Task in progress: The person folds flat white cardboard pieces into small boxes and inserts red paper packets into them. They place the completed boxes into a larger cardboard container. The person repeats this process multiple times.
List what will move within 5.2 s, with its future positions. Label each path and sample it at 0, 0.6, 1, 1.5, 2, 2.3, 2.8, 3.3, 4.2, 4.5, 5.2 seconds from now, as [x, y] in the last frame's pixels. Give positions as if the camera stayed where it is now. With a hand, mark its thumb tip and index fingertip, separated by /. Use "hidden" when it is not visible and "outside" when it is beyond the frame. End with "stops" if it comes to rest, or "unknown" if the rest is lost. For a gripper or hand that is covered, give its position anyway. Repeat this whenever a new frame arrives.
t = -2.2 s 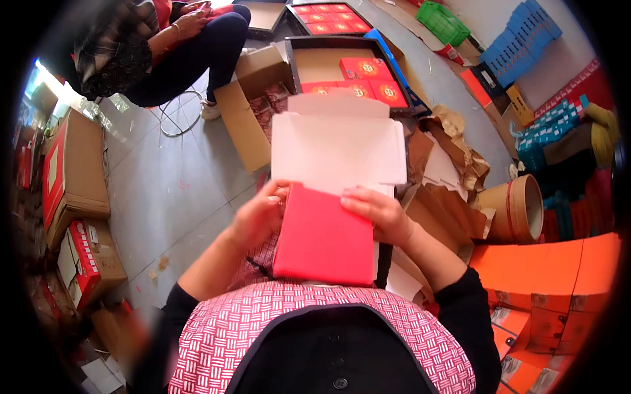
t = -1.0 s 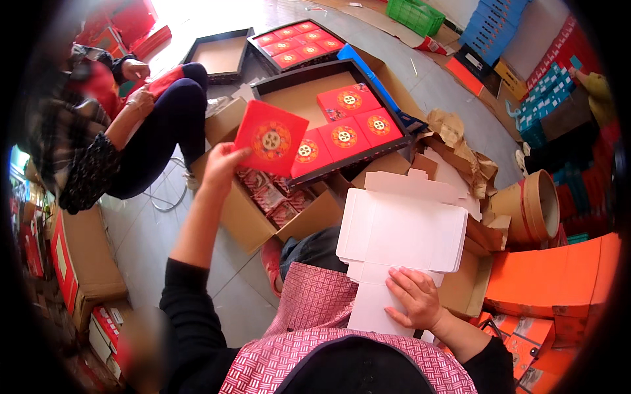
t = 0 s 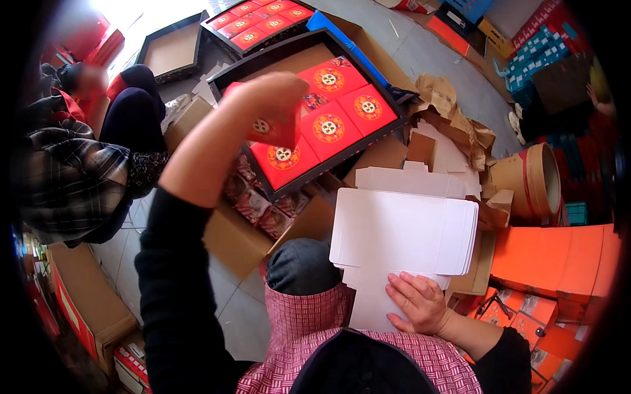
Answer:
red box with round emblem: [264, 124] [317, 127] stops
stack of flat white box blanks: [402, 241] [392, 244] [343, 294] [338, 319] [345, 314] [349, 336] [351, 355] [346, 320] [326, 293] stops
red and white folding box: hidden hidden hidden hidden hidden hidden hidden [343, 309] [346, 310] [354, 271] [367, 367]
left hand: [288, 118]/[298, 101] [332, 168]/[345, 162] [286, 267]/[261, 224] [267, 274]/[240, 237] [270, 253]/[249, 215] [281, 273]/[259, 231] [297, 297]/[277, 258] [274, 269]/[258, 239] [267, 296]/[272, 282] [307, 344]/[336, 346] [352, 376]/[353, 348]
right hand: [393, 314]/[391, 288] [384, 317]/[379, 292] [367, 327]/[353, 311] [381, 358]/[372, 343] [386, 363]/[381, 357] [381, 376]/[389, 375] [380, 393]/[389, 384] [384, 288]/[379, 274] [365, 229]/[365, 227] [397, 179]/[394, 176] [370, 337]/[361, 321]

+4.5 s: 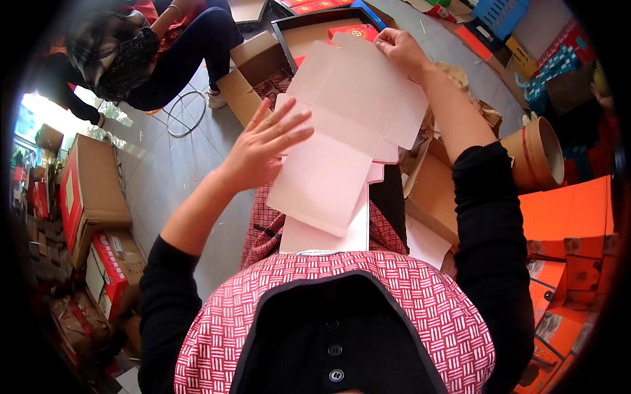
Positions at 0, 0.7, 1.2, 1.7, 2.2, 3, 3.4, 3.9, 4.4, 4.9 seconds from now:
red and white folding box: [345, 128] [337, 183] [311, 183] [298, 183] [297, 183] [293, 182] [303, 126] [311, 143] [328, 188] [333, 193]
left hand: [286, 156]/[312, 135] [319, 181]/[327, 138] [288, 196]/[298, 164] [282, 184]/[289, 159] [289, 168]/[299, 164] [292, 161]/[302, 154] [263, 123]/[236, 100] [285, 138]/[259, 107] [285, 142]/[305, 135] [307, 157]/[314, 153]
right hand: [375, 42]/[375, 46] [342, 112]/[339, 124] [322, 142]/[304, 137] [316, 155]/[293, 139] [315, 156]/[295, 138] [334, 175]/[297, 150] [357, 128]/[356, 95] [364, 146]/[363, 117] [363, 144]/[354, 139] [357, 141]/[360, 147]

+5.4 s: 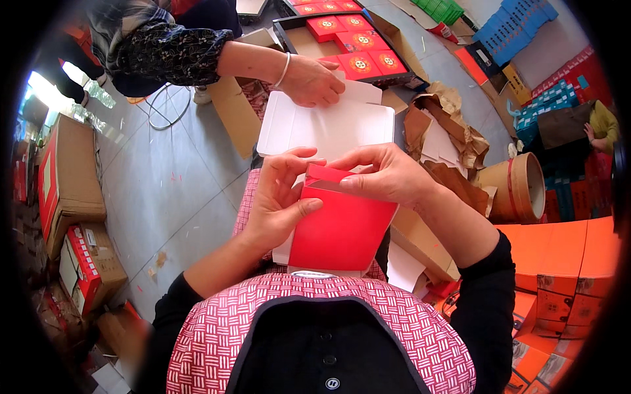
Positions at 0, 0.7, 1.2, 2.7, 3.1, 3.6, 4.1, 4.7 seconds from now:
stack of flat white box blanks: [325, 130] [325, 130] [325, 130] [325, 130] [331, 127] [215, 141] [186, 165] [192, 163]
red and white folding box: [340, 225] [338, 224] [341, 225] [334, 227] [321, 219] [257, 225] [239, 231] [245, 233]
left hand: [321, 202]/[308, 159] [316, 193]/[319, 178] [332, 200]/[338, 187] [319, 188]/[324, 179] [291, 178]/[294, 175] [198, 217]/[205, 210] [191, 238]/[193, 231] [197, 238]/[199, 232]
right hand: [344, 182]/[331, 170] [350, 168]/[342, 166] [375, 180]/[365, 171] [379, 200]/[372, 183] [392, 170]/[386, 155] [309, 126]/[308, 123] [272, 132]/[283, 129] [286, 146]/[286, 146]

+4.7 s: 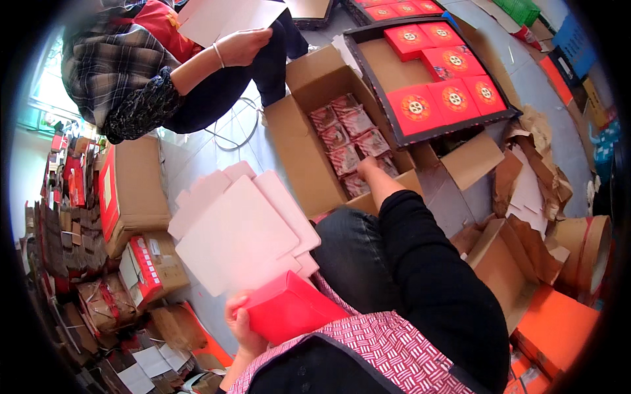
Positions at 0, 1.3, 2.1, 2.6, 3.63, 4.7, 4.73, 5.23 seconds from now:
stack of flat white box blanks: [242, 234] [447, 260] [432, 256] stops
red and white folding box: [291, 310] [421, 330] [445, 293] [439, 270] [409, 323] [405, 339] stops
pink striped snack packet: hidden outside outside [492, 330] hidden hidden hidden hidden
left hand: [242, 313]/[246, 301] [388, 299]/[393, 294] [402, 304]/[422, 286] [402, 279]/[418, 270] [393, 296]/[409, 267] [401, 321]/[406, 297] [402, 322]/[406, 298] [405, 326]/[409, 304]
right hand: [364, 172]/[364, 171] outside outside [490, 360]/[482, 357] [426, 328]/[458, 306] [428, 319]/[423, 300] [428, 319]/[423, 300] [427, 314]/[424, 301]

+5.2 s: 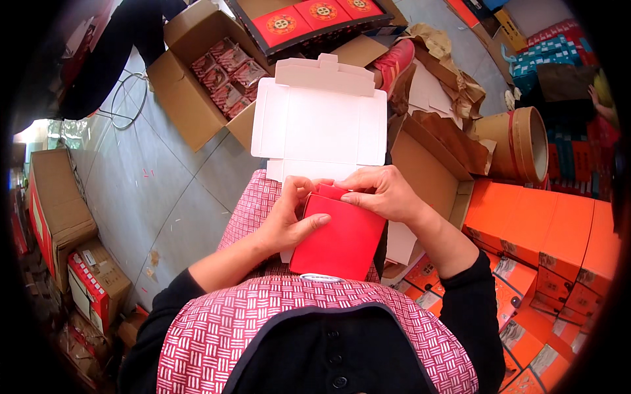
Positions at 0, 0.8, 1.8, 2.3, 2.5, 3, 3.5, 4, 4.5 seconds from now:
red and white folding box: [339, 234] [343, 237] [344, 242] [345, 249] [344, 249] [339, 255] [339, 252] [382, 176] [349, 184]
left hand: [328, 218]/[321, 192] [333, 223]/[332, 200] [336, 220]/[324, 201] [339, 223]/[326, 207] [337, 222]/[324, 207] [345, 232]/[333, 208] [337, 213]/[333, 207] [304, 189]/[331, 179] [307, 189]/[315, 162]
right hand: [347, 198]/[338, 186] [347, 200]/[338, 190] [383, 202]/[383, 198] [389, 205]/[383, 205] [389, 211]/[384, 207] [382, 224]/[374, 221] [389, 219]/[381, 211] [375, 208]/[374, 189] [340, 228]/[344, 196]

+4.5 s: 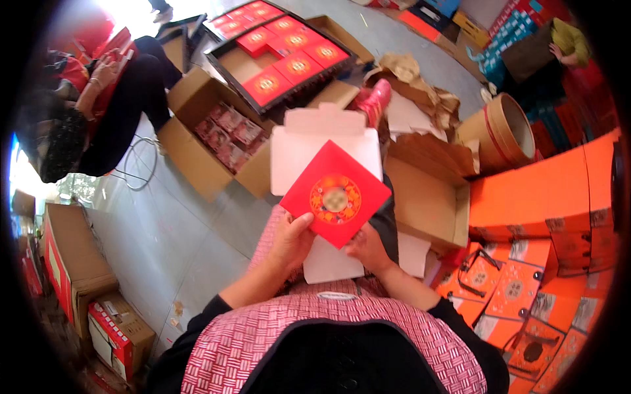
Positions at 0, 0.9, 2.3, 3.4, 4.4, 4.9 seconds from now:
stack of flat white box blanks: [320, 158] [322, 168] [334, 247] stops
red and white folding box: [335, 196] [276, 82] stops
red and white folding box: hidden [325, 183] [340, 208] [334, 212] [328, 203] [318, 199]
left hand: [306, 211]/[311, 192] [249, 101]/[253, 105] [313, 243]/[317, 216] [314, 232]/[314, 213] [316, 232]/[315, 218] [275, 199]/[286, 194]
right hand: [342, 243]/[342, 217] [341, 239]/[335, 229] [372, 237]/[371, 241] [354, 249]/[351, 231] [347, 211]/[343, 199] [384, 251]/[383, 236]

